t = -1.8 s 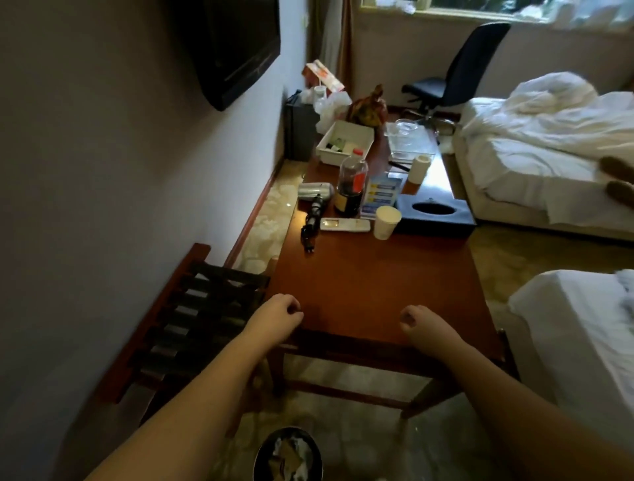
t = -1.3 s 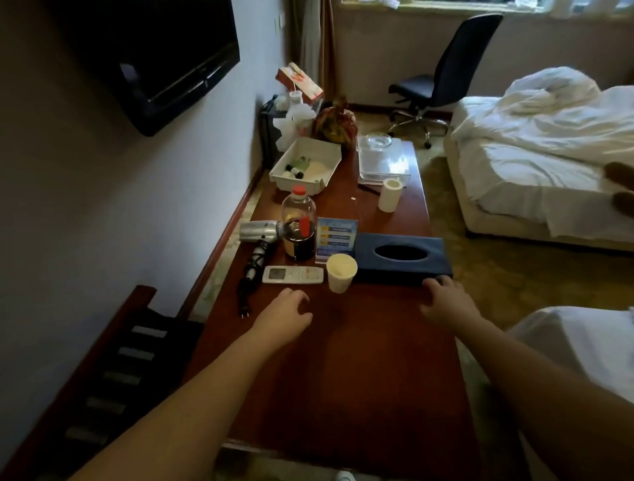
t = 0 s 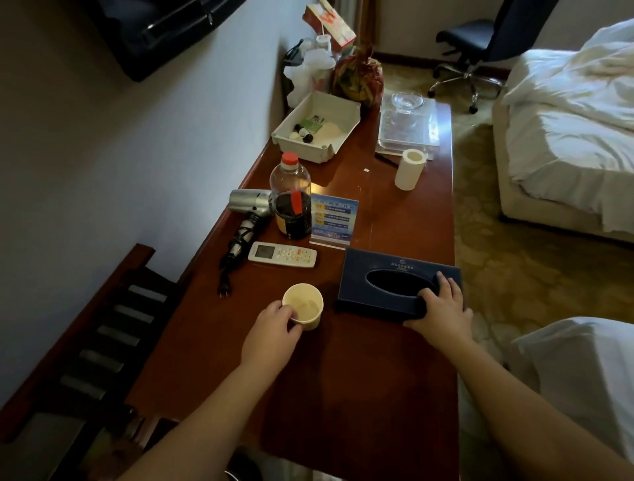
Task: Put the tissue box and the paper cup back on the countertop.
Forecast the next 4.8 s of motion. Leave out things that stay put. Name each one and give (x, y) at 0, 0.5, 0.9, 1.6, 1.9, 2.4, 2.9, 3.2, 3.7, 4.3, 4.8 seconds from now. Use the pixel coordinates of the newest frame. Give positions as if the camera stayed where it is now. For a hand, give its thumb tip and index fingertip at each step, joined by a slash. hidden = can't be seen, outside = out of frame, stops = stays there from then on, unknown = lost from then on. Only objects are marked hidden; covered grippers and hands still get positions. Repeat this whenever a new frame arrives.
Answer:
dark blue tissue box: (398, 287) (322, 360) outside hidden hidden hidden hidden hidden hidden hidden hidden
white paper cup with smiley face: (303, 306) (170, 419) outside hidden hidden hidden hidden hidden hidden hidden hidden
left hand: (301, 318)/(299, 313) (158, 446)/(157, 427) outside unknown
right hand: (403, 321)/(417, 298) (336, 406)/(347, 363) outside unknown

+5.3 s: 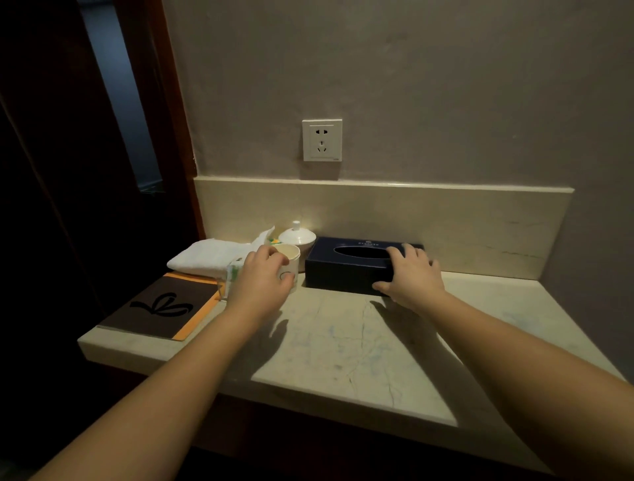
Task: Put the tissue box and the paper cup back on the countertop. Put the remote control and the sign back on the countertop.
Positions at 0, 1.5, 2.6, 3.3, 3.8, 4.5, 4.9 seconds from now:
left hand: (292, 266)/(288, 254) outside unknown

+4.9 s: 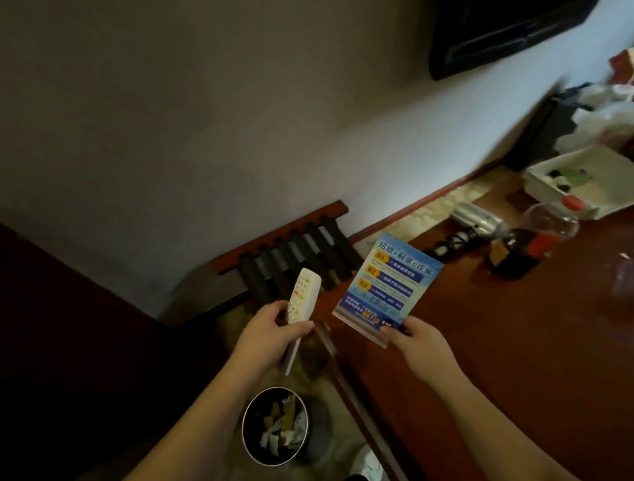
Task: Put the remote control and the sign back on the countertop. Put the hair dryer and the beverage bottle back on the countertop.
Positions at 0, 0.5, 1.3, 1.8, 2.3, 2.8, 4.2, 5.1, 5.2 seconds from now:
white remote control: (299, 313) outside outside outside outside outside outside stops
blue sign in acrylic stand: (388, 288) outside outside outside outside outside outside stops
left hand: (313, 317)/(289, 295) outside unknown
right hand: (383, 322)/(382, 316) (46, 413)/(56, 391) outside outside outside outside outside outside outside/(36, 473)

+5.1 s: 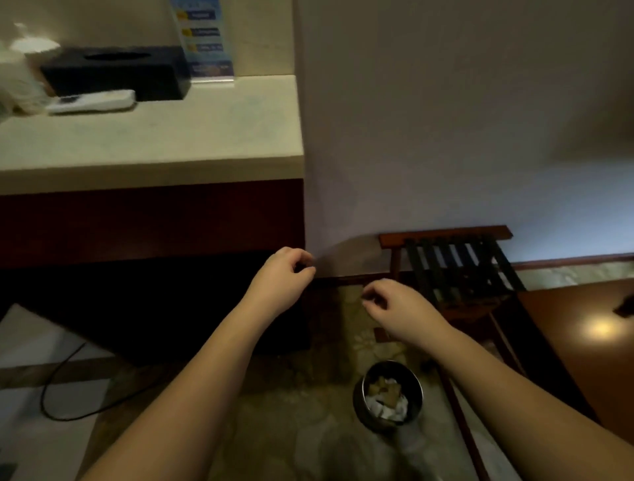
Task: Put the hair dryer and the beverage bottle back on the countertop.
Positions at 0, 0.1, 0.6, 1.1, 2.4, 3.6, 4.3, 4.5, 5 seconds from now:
silver hair dryer with black cord: hidden hidden outside outside outside (593, 283) (318, 183) (243, 154) (173, 65)
red-capped bottle of dark beverage: hidden hidden outside outside outside outside (402, 192) (358, 151) (285, 32)
left hand: (315, 260)/(314, 249) (348, 271)/(348, 262) (561, 304)/(555, 297) outside outside (595, 306)/(592, 307) (323, 220)/(326, 215) (252, 190)/(259, 190) (194, 92)/(190, 98)
right hand: (359, 299)/(356, 289) (395, 312)/(391, 304) (619, 362)/(607, 357) outside outside outside (434, 136)/(429, 158) (395, 76)/(393, 102) outside

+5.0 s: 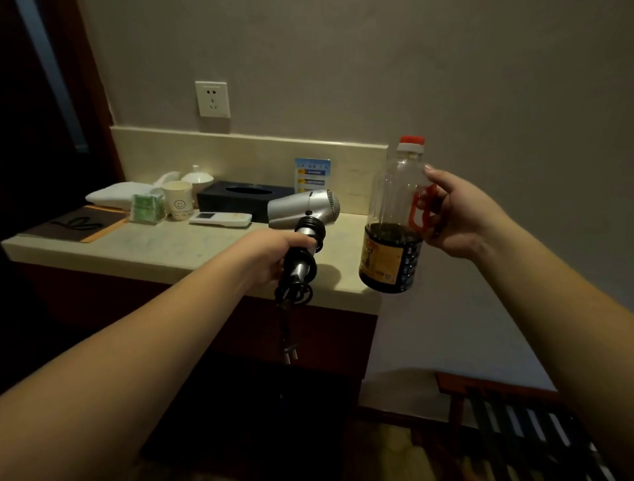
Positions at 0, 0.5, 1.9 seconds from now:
silver hair dryer with black cord: (307, 227) (317, 201) (320, 207)
red-capped bottle of dark beverage: (397, 218) (367, 175) (355, 182)
left hand: (316, 246)/(308, 245) (322, 215)/(312, 217) (320, 219)/(312, 223)
right hand: (424, 169)/(417, 188) (378, 141)/(372, 155) (368, 148)/(368, 168)

